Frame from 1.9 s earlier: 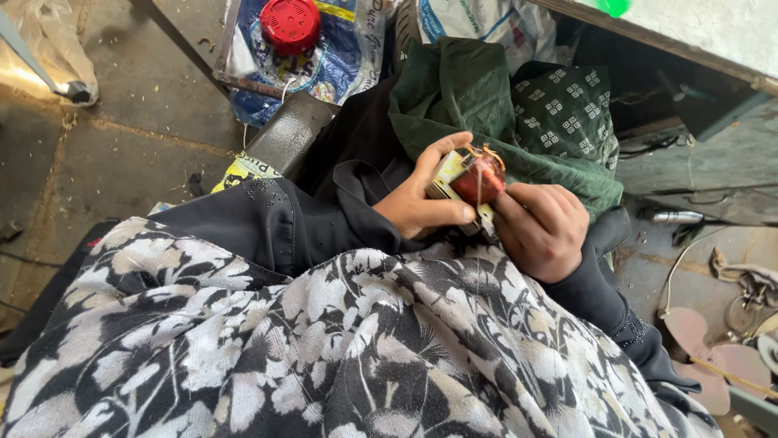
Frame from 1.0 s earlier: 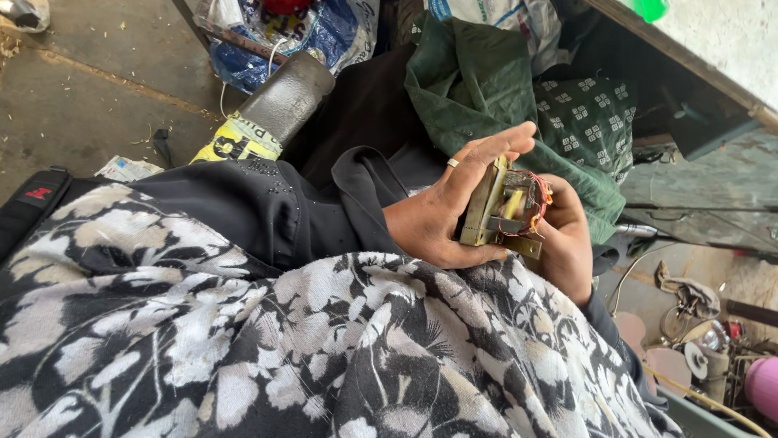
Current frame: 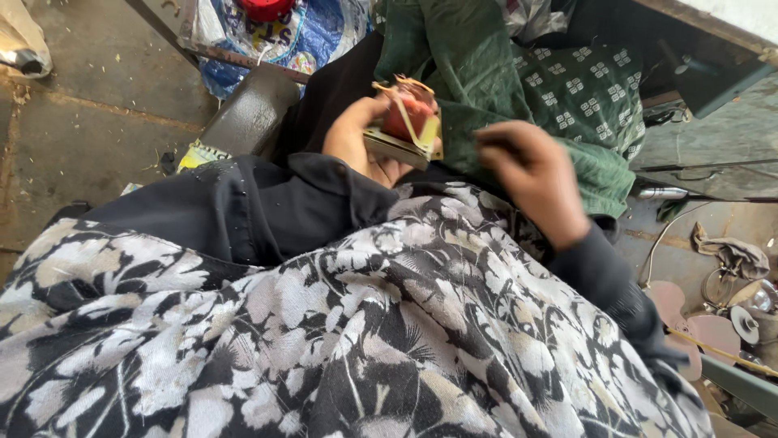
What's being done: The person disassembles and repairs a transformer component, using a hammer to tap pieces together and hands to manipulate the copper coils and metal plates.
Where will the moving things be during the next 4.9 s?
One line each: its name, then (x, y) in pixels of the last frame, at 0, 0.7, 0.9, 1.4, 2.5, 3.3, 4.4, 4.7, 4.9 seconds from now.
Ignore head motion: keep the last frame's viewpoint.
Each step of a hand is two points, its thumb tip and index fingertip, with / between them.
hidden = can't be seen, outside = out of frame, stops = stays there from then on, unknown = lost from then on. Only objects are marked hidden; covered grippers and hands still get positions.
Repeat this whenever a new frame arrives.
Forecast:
transformer with copper coil: (405, 122) (370, 132) (372, 127) (370, 131) (391, 149) (406, 165) (397, 159) stops
brass-coloured lamination plate: (448, 114) (482, 79) outside hidden hidden hidden hidden hidden hidden
left hand: (379, 104)/(406, 102) (348, 114)/(384, 112) (347, 111)/(384, 107) (349, 112)/(382, 109) (373, 118)/(393, 107) (385, 114)/(413, 117) (381, 104)/(414, 115) (384, 102)/(418, 115) (386, 101)/(420, 117)
right hand: (487, 154)/(483, 135) (506, 89)/(497, 74) outside (398, 185)/(390, 165) (419, 171)/(412, 142) (431, 143)/(421, 140) (422, 156)/(417, 127) (424, 159)/(426, 140) (424, 158)/(422, 135)

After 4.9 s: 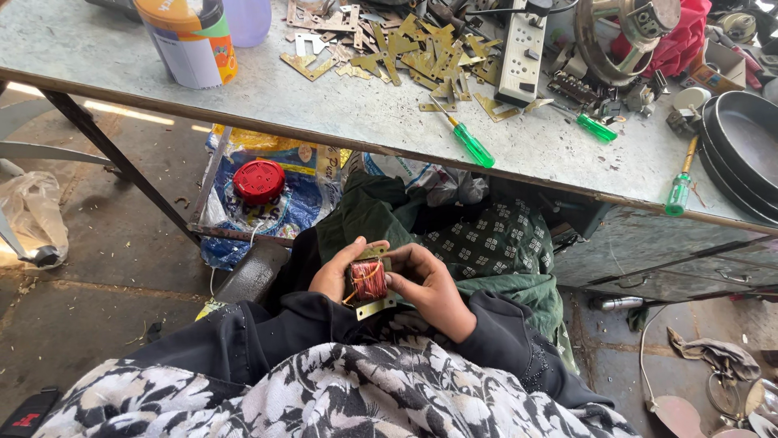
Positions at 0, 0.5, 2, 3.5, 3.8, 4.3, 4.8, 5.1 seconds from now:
transformer with copper coil: (370, 281) (373, 257) (399, 246) (407, 275) (407, 271) (382, 248) (388, 251) (411, 269)
left hand: (357, 239)/(384, 246) (351, 218)/(387, 236) (403, 276)/(371, 211) (395, 269)/(398, 247) (397, 267)/(397, 245) (362, 235)/(379, 231) (359, 261)/(367, 245) (394, 279)/(403, 252)
right hand: (388, 277)/(385, 260) (411, 276)/(398, 257) (433, 248)/(429, 239) (423, 295)/(423, 289) (428, 274)/(428, 265) (524, 137)/(527, 109) (389, 274)/(395, 221) (428, 279)/(423, 237)

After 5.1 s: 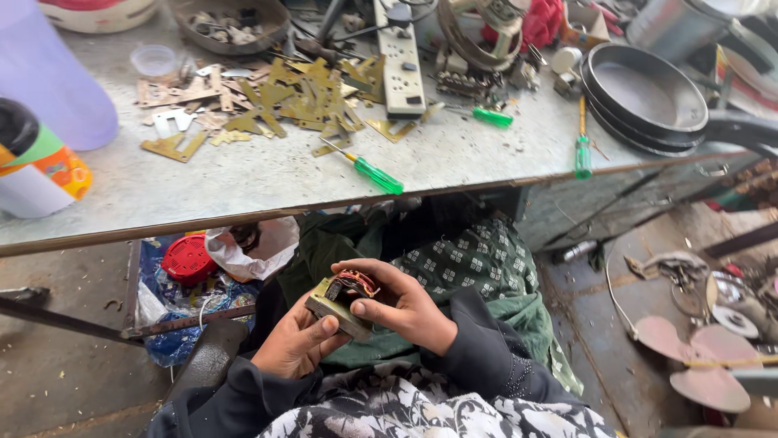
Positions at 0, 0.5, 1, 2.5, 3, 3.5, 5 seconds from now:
transformer with copper coil: (344, 301) (334, 290) (338, 300) (330, 302) (321, 300) (320, 297) (324, 304)
left hand: (331, 316)/(338, 282) (325, 303)/(333, 290) (339, 320)/(331, 292) (334, 316)/(328, 300) (295, 297)/(331, 299) (303, 298)/(326, 295) (311, 285)/(334, 293)
right hand: (357, 308)/(342, 267) (365, 331)/(361, 292) (362, 324)/(360, 308) (358, 312)/(354, 304) (384, 293)/(377, 282) (321, 256)/(313, 216) (374, 179)/(370, 161)

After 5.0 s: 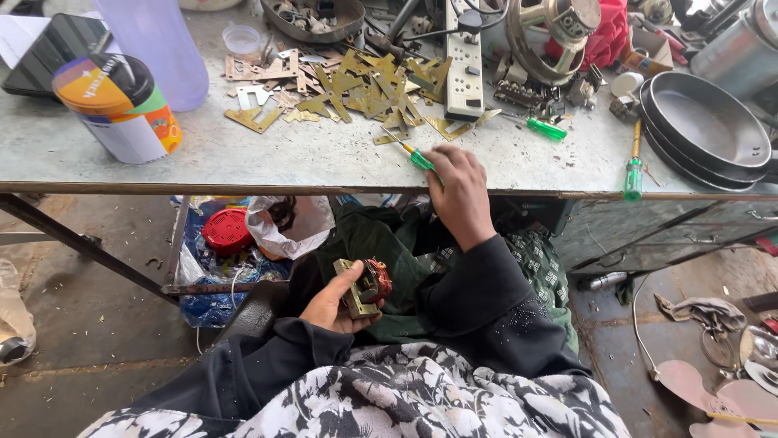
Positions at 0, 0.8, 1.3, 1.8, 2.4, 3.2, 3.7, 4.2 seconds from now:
transformer with copper coil: (363, 286) (363, 289) (368, 298) (369, 298) (378, 297) (387, 291) (386, 293) (376, 304)
green-handled screwdriver: (419, 159) (493, 148) stops
right hand: (429, 172)/(426, 154) (375, 291)/(362, 263) (369, 342)/(361, 260) (371, 332)/(371, 254) (375, 333)/(381, 247) (386, 326)/(410, 231) (385, 332)/(403, 240) (370, 340)/(384, 259)

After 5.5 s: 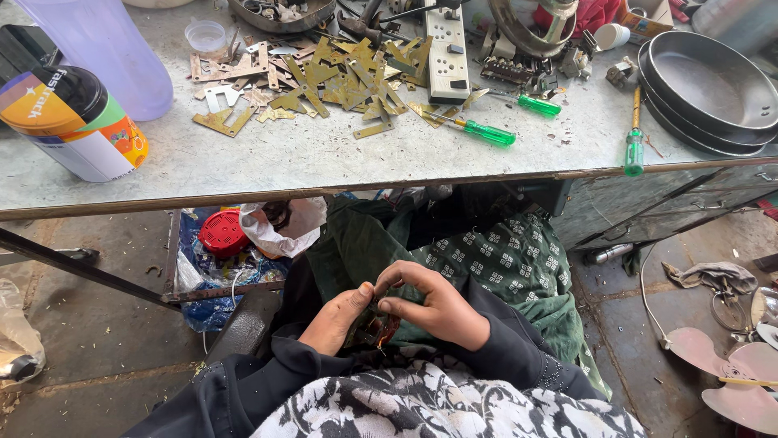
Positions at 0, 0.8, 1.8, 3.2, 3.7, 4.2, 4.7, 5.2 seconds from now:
transformer with copper coil: (377, 325) (378, 327) (366, 313) (374, 325) (381, 333) (385, 347) (387, 342) (382, 339)
left hand: (361, 287)/(385, 306) (359, 285)/(388, 296) (344, 271)/(376, 296) (353, 286)/(380, 300) (367, 294)/(385, 311) (370, 298)/(400, 321) stops
right hand: (384, 304)/(380, 292) (394, 295)/(385, 283) (385, 289)/(380, 280) (375, 306)/(375, 290) (383, 316)/(386, 302) (389, 323)/(389, 312) (399, 327)/(392, 309) (394, 355)/(402, 321)

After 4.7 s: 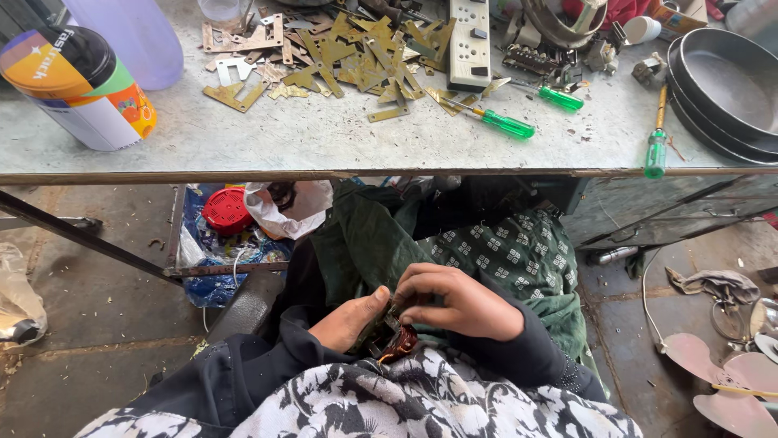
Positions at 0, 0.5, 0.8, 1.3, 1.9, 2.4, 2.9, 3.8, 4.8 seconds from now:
transformer with copper coil: (391, 337) (386, 333) (389, 326) (363, 277) (368, 269) (365, 263) (375, 259) (377, 221) (371, 243)
green-handled screwdriver: (498, 120) (498, 120) (498, 120) (498, 120) (498, 120) (498, 120) (498, 120) (514, 305) (563, 134)
left hand: (380, 292)/(410, 316) (379, 287)/(405, 318) (377, 289)/(402, 311) (331, 242)/(372, 264) (340, 232)/(381, 241) (332, 226)/(379, 240) (340, 226)/(381, 244) (296, 166)/(420, 179) (365, 234)/(376, 229)
right hand: (405, 322)/(399, 304) (398, 350)/(407, 316) (415, 344)/(407, 317) (434, 191)/(423, 186) (381, 297)/(369, 231) (380, 296)/(369, 238) (521, 133)/(515, 110) (508, 313)/(500, 263) (483, 83)/(477, 74)

